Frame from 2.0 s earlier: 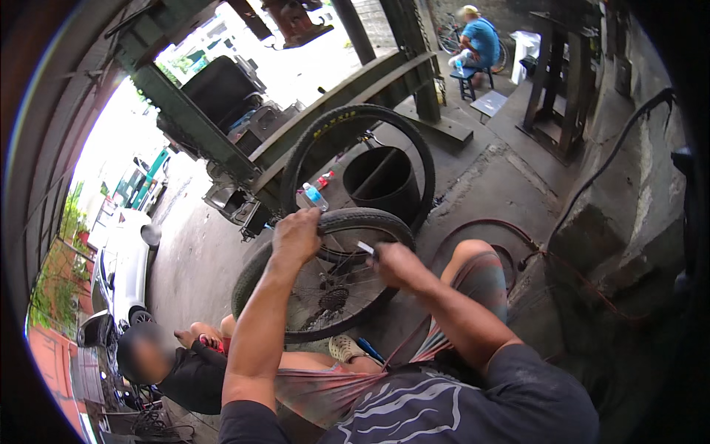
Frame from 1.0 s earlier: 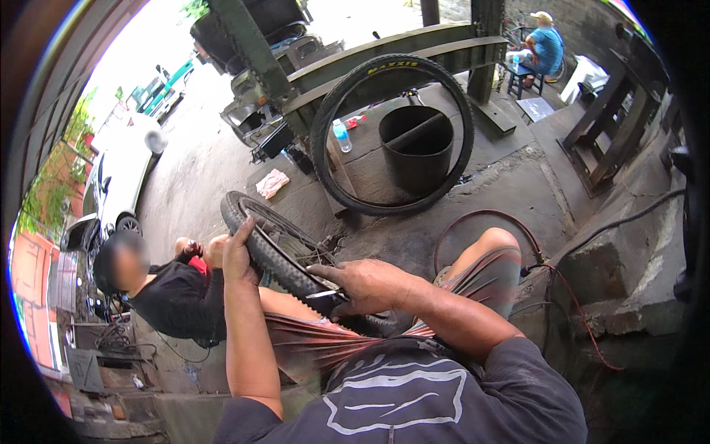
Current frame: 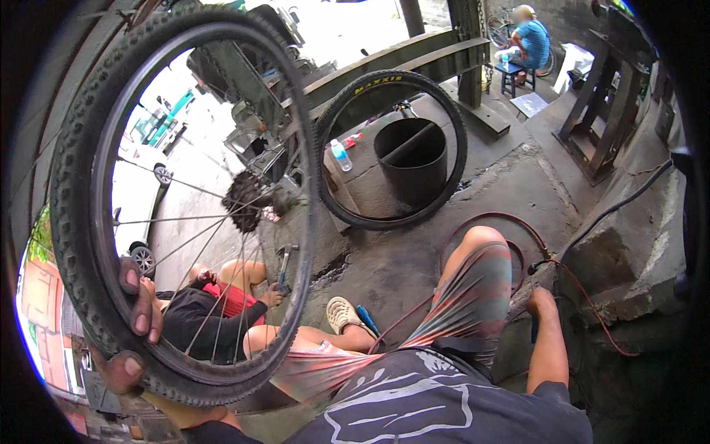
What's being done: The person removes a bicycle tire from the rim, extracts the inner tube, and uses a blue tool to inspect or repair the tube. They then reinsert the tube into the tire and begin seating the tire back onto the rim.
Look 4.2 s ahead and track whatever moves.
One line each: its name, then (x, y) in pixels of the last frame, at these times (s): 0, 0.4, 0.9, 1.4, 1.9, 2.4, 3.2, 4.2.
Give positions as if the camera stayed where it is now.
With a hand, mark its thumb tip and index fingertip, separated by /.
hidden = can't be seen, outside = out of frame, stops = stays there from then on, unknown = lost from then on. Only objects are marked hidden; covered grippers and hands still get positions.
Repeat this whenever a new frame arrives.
bicycle wheel with worn knobby tire: (194, 205) (334, 191) (373, 231) (352, 222) (365, 220) (361, 222) (353, 225) (365, 225)
blue-handled screwdriver: (534, 327) (533, 323) (532, 316) (531, 308) stops
left hand: (142, 359)/(118, 252) (229, 291)/(226, 194) (298, 241)/(306, 202) (254, 278)/(254, 262) (317, 234)/(304, 214) (318, 231)/(306, 204) (320, 199)/(309, 190) (345, 195)/(334, 175)
right hand: (531, 304)/(533, 301) (508, 189)/(521, 170) (431, 165)/(435, 142) (408, 187)/(400, 160) (353, 218)/(340, 186) (363, 209)/(371, 189) (335, 218)/(333, 220) (328, 216)/(324, 214)

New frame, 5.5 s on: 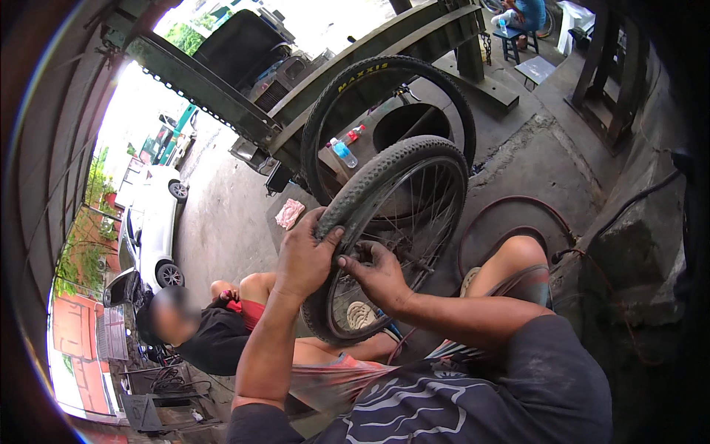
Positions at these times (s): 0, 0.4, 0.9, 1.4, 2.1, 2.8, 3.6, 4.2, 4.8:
bicycle wheel with worn knobby tire: (384, 236) (369, 243) (371, 239) (370, 238) (368, 238) (366, 238) (362, 236) (360, 236) (350, 234)
left hand: (338, 228)/(325, 213) (328, 256)/(316, 228) (324, 262)/(310, 240) (323, 270)/(317, 248) (318, 273)/(312, 240) (314, 273)/(310, 245) (321, 268)/(309, 239) (318, 276)/(321, 244) (326, 272)/(327, 238)
right hand: (339, 259)/(346, 249) (323, 272)/(333, 263) (321, 281)/(332, 265) (324, 285)/(333, 269) (322, 287)/(335, 269) (324, 286)/(329, 270) (345, 276)/(325, 259) (348, 274)/(334, 262) (336, 274)/(329, 252)

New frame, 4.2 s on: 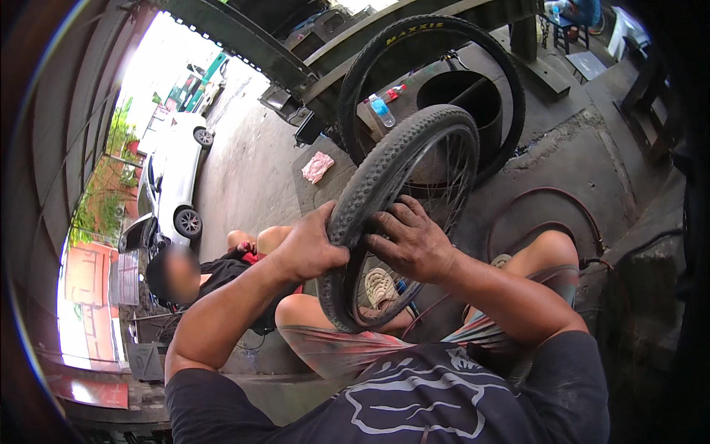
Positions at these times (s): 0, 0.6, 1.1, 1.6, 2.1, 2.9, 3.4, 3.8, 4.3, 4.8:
left hand: (346, 250)/(352, 214) (355, 247)/(360, 208) (364, 238)/(375, 199) (367, 251)/(361, 216) (368, 255)/(368, 231) (376, 250)/(361, 230) (380, 252)/(363, 230) (377, 240)/(362, 222) (368, 229)/(353, 220) (367, 228)/(354, 227)
right hand: (379, 251)/(365, 237) (365, 250)/(361, 225) (375, 237)/(374, 225) (376, 241)/(376, 228) (374, 241)/(371, 229) (378, 237)/(378, 221) (407, 242)/(386, 227) (406, 237)/(385, 225) (397, 237)/(375, 225) (379, 231)/(377, 219)

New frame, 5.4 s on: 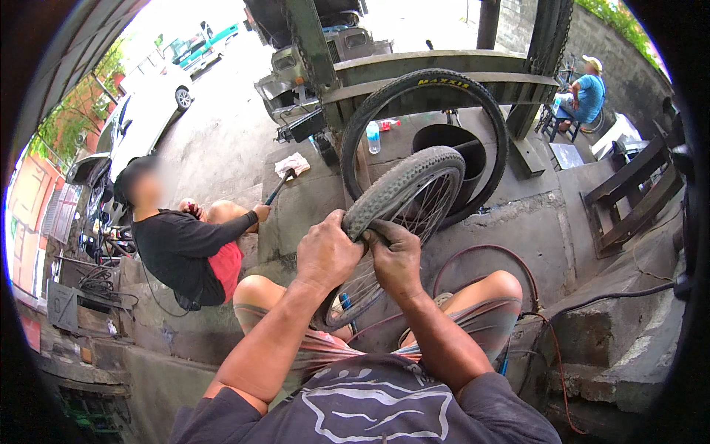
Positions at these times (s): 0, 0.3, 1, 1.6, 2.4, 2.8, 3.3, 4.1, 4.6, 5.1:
left hand: (360, 238)/(343, 225) (359, 236)/(343, 219) (350, 235)/(343, 210) (357, 235)/(343, 205) (352, 226)/(365, 199) (352, 228)/(358, 220) (347, 223)/(352, 216) (348, 230)/(353, 216) (343, 231)/(352, 219) (342, 237)/(349, 226)
right hand: (369, 234)/(367, 223) (376, 240)/(375, 231) (362, 235)/(361, 225) (371, 238)/(371, 232) (367, 238)/(362, 223) (368, 245)/(372, 224) (346, 233)/(345, 231) (345, 231)/(348, 234) (346, 241)/(349, 237) (344, 243)/(341, 235)

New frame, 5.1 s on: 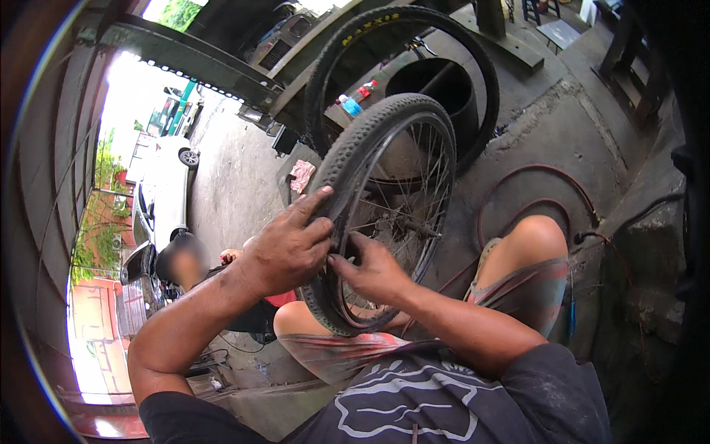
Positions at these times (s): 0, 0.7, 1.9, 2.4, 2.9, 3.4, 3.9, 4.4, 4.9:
bicycle wheel with worn knobby tire: (379, 213) (379, 213) (375, 204) (376, 195) (377, 190) (363, 195) (361, 197) (360, 199) (353, 204)
left hand: (321, 256)/(323, 243) (326, 251)/(327, 236) (316, 252)/(317, 238) (323, 257)/(324, 244) (310, 261)/(314, 244) (313, 256)/(317, 242) (322, 248)/(321, 236) (311, 250)/(308, 236) (322, 247)/(311, 199)
right hand: (333, 257)/(332, 246) (339, 237)/(350, 251) (358, 248)/(339, 239) (361, 249)/(342, 241) (359, 251)/(342, 239) (371, 257)/(341, 246) (374, 262)/(347, 251) (386, 279)/(336, 251) (373, 250)/(339, 249)

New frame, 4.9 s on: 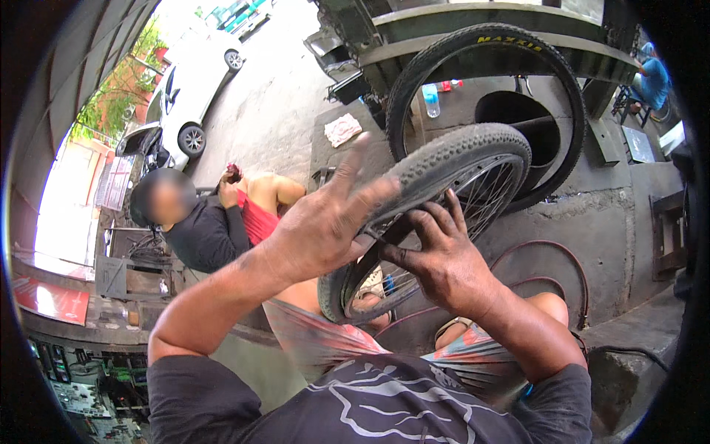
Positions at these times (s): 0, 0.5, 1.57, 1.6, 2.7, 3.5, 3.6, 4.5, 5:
bicycle wheel with worn knobby tire: (422, 213) (433, 214) (425, 218) (425, 218) (413, 211) (405, 229) (404, 232) (398, 232) (405, 215)
left hand: (366, 239)/(382, 186) (382, 257)/(383, 229) (368, 279)/(375, 243) (368, 277)/(375, 245) (368, 255)/(374, 236) (382, 253)/(366, 208) (381, 252)/(368, 207) (383, 268)/(391, 247) (389, 264)/(392, 237)
right hand: (415, 267)/(382, 250) (412, 286)/(385, 264) (412, 302)/(388, 290) (413, 302)/(389, 290) (410, 284)/(385, 269) (424, 244)/(413, 229) (424, 243)/(413, 226) (395, 239)/(412, 232) (396, 230)/(404, 224)

